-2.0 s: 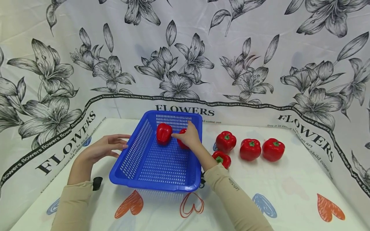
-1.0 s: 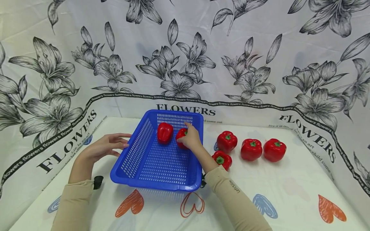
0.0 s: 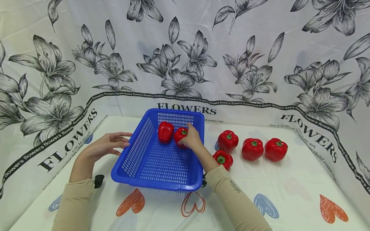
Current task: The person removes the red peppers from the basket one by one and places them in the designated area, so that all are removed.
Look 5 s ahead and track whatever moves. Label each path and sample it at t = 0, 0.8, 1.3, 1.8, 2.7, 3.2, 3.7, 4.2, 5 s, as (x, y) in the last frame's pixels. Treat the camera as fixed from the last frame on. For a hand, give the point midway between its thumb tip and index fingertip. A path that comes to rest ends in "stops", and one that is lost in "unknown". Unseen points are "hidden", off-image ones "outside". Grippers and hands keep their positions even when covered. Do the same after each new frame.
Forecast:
red bell pepper: (182, 137) (179, 137) (181, 134) (190, 132) (215, 131) (234, 138) (244, 149) (248, 158) (247, 166)
right hand: (179, 133) (174, 134) (176, 130) (187, 129) (214, 128) (234, 134) (244, 145) (249, 155) (246, 162)

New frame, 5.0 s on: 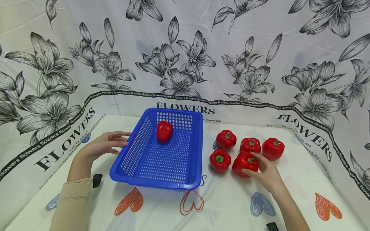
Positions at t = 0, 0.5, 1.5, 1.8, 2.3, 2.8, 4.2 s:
right hand: (244, 162) (244, 163) (244, 163) (242, 159) (238, 154) (234, 146) (217, 128)

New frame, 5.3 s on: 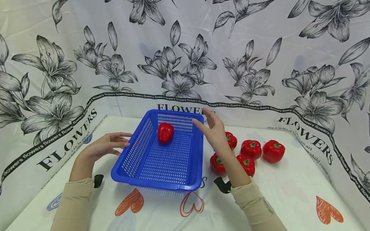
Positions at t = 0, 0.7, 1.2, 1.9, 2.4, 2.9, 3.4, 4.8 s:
red bell pepper: (165, 133) (165, 133) (165, 133) (165, 133) (165, 133) (165, 133) (166, 133) (158, 137)
right hand: (195, 113) (182, 102) (177, 99) (170, 111) (167, 122) (166, 129) (165, 130) (160, 134)

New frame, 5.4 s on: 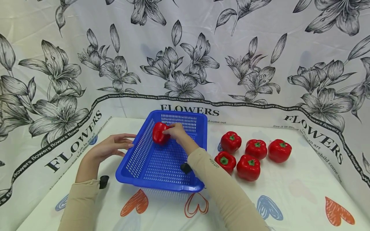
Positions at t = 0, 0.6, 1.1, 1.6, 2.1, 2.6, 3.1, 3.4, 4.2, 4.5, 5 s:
red bell pepper: (161, 133) (156, 130) (159, 126) (166, 122) (179, 122) (193, 128) (211, 132) (222, 133) (251, 140) (261, 145) (276, 155)
right hand: (162, 130) (158, 126) (161, 122) (169, 118) (183, 118) (197, 123) (217, 128) (229, 131) (260, 138) (271, 145) (285, 157)

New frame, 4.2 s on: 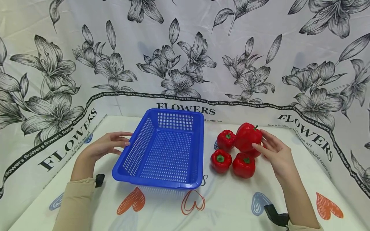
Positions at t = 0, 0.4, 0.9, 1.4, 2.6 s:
red bell pepper: (247, 138) (257, 143) (271, 152) (270, 161) hidden
right hand: (255, 136) (266, 143) (279, 154) (276, 161) unknown

